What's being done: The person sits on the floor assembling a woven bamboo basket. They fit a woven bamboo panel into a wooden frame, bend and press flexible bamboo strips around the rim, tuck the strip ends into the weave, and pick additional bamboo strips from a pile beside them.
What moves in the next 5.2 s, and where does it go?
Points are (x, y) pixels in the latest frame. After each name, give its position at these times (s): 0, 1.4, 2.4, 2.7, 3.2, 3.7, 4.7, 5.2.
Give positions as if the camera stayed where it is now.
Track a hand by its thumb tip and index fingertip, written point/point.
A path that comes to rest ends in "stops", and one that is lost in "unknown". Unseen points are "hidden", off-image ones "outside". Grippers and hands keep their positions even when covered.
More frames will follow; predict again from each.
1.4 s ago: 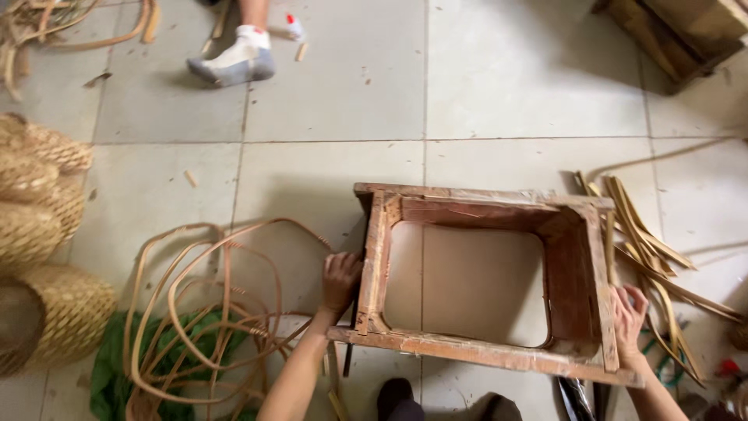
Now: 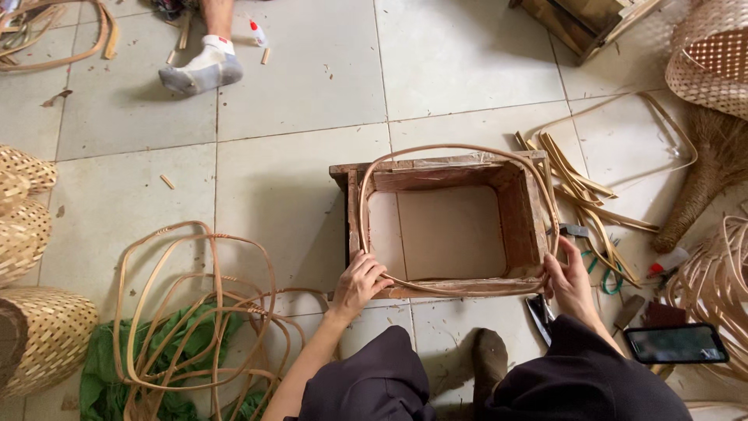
bamboo rim hoop: (458, 220) (435, 231) (440, 240) (437, 246) (441, 243) (437, 255) (439, 261) (435, 263)
left hand: (391, 283)/(382, 270) (390, 317)/(374, 296) (396, 322)/(375, 306) (393, 325)/(372, 310) (395, 332)/(374, 312) (391, 340)/(369, 321) (352, 245)/(335, 242) (402, 218)/(408, 202)
right hand: (547, 259)/(551, 240) (517, 296)/(515, 269) (514, 323)/(525, 310) (513, 336)/(503, 299) (368, 249)/(367, 225) (427, 202)/(415, 189) (433, 223)/(421, 207) (431, 215)/(424, 196)

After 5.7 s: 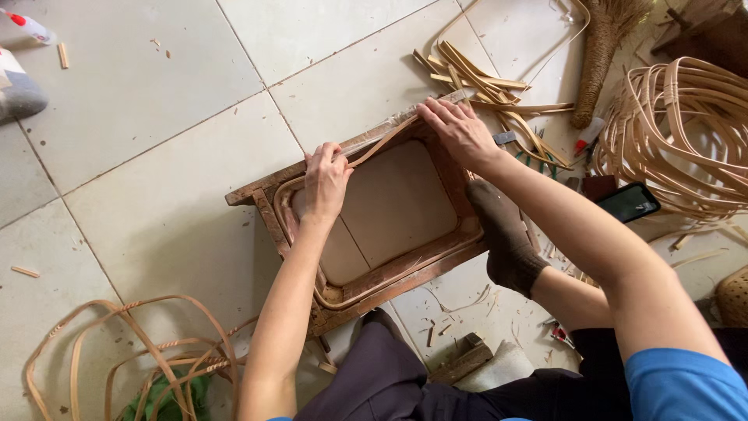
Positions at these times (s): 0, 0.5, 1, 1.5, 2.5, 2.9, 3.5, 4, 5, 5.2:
left hand: (352, 170)/(345, 165) (353, 169)/(346, 165) (352, 166)/(346, 159) (353, 173)/(345, 170) (357, 188)/(346, 184) (363, 173)/(354, 164) (359, 166)/(353, 160) (359, 175)/(352, 169) (381, 164)/(348, 141) (380, 171)/(348, 151)
right hand: (447, 129)/(421, 102) (478, 246)/(485, 240) (351, 315)/(349, 304) (461, 128)/(428, 100) (456, 133)/(421, 109) (444, 130)/(423, 97) (489, 237)/(462, 218) (435, 140)/(426, 100) (392, 293)/(390, 282) (393, 293)/(389, 287)

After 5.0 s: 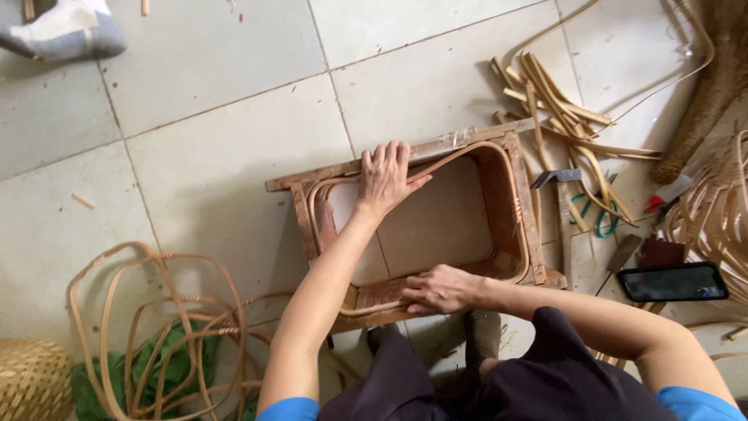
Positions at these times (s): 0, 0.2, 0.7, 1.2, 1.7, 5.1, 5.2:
woven bamboo panel: hidden hidden hidden hidden hidden (401, 168) (466, 184)
left hand: (431, 175)/(402, 144) (428, 183)/(399, 155) (423, 175)/(399, 156) (425, 326)/(422, 285) (422, 322)/(422, 293) (436, 242)/(447, 234) (424, 267)/(431, 260)
right hand: (409, 310)/(410, 297) (411, 312)/(409, 303) (402, 308)/(399, 295) (470, 321)/(444, 282) (458, 315)/(435, 282) (387, 138)/(384, 124) (419, 141)/(417, 127)

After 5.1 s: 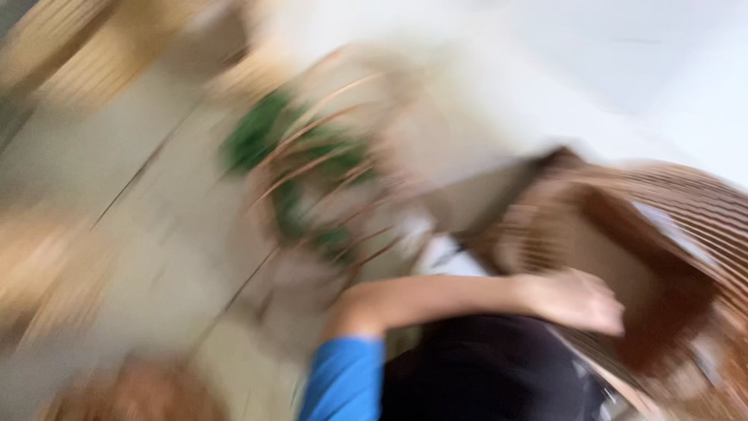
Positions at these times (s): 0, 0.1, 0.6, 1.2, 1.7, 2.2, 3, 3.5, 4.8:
woven bamboo panel: (654, 257) (702, 322) (628, 304) (674, 290) (593, 295) (607, 318) (568, 300) (586, 310) (554, 305)
left hand: (607, 327)/(622, 332) (586, 330)/(594, 332) (607, 250)/(634, 240) (583, 198)/(595, 134) (473, 211)/(471, 184) (527, 254)/(510, 228) (536, 289)/(570, 263) (543, 288)/(554, 285) (531, 207)/(552, 174)
right hand: (681, 230)/(675, 220) (701, 258)/(695, 248) (625, 297)/(636, 265) (698, 274)/(683, 259) (602, 297)/(590, 274) (603, 326)/(604, 295) (538, 295)/(553, 276) (679, 403)/(730, 395) (566, 284)/(586, 264)

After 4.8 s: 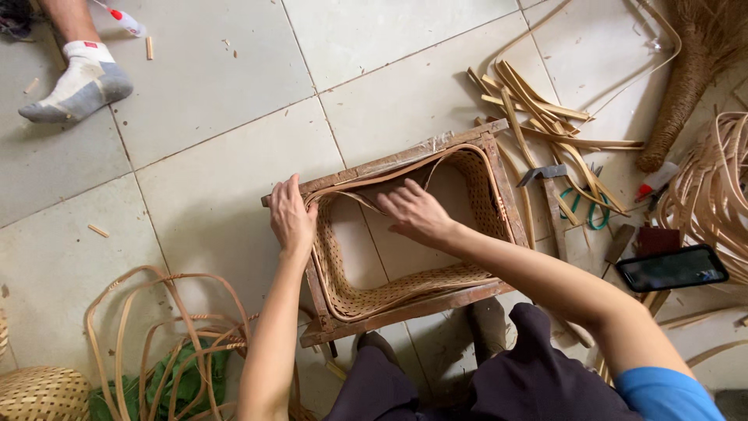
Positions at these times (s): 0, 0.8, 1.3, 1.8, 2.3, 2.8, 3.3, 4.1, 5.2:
bamboo rim hoop: (407, 234) (407, 234) (396, 247) (398, 244) (400, 241) (403, 239) (403, 239) (398, 240) (410, 232)
woven bamboo panel: (407, 240) (375, 254) (392, 253) (398, 249) (400, 245) (403, 243) (403, 243) (398, 244) (411, 236)
left hand: (315, 202)/(291, 172) (297, 223)/(277, 202) (398, 223)/(389, 224) (416, 294)/(409, 262) (406, 293)/(415, 274) (401, 309)/(410, 281) (398, 300)/(405, 277) (412, 280)/(422, 272) (418, 203)/(396, 147)
right hand: (392, 221)/(384, 194) (368, 231)/(362, 214) (460, 180)/(479, 131) (476, 233)/(451, 197) (438, 294)/(434, 284) (432, 297)/(427, 286) (429, 297)/(428, 292) (498, 320)/(464, 253) (363, 345)/(370, 311)

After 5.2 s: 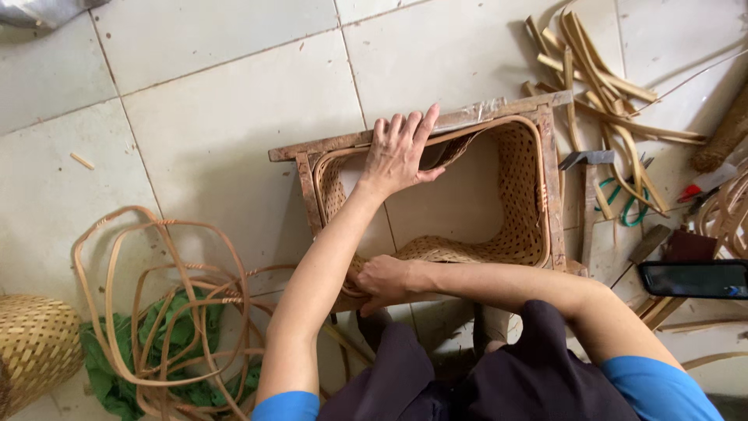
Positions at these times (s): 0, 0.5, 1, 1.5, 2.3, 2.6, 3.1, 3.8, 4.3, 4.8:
bamboo rim hoop: (430, 205) (424, 210) (420, 214) (414, 216) (415, 217) (415, 217) (427, 212) (426, 212) (428, 212) (422, 214)
woven bamboo panel: (430, 208) (423, 214) (420, 218) (414, 219) (413, 224) (406, 217) (427, 216) (426, 214) (428, 216) (421, 218)
left hand: (443, 173)/(430, 105) (437, 172)/(427, 110) (412, 151)/(417, 106) (407, 153)/(410, 112) (424, 249)/(426, 196) (428, 273)/(435, 261) (322, 170)/(312, 161) (322, 166)/(312, 164) (368, 173)/(344, 132) (432, 170)/(412, 121)
right hand: (365, 314)/(374, 279) (411, 184)/(396, 174) (404, 208)/(401, 201) (422, 172)/(415, 141) (456, 214)/(451, 192) (478, 294)/(472, 264) (413, 152)/(403, 142) (400, 158)/(397, 149) (406, 214)/(405, 205) (407, 182)/(402, 186)

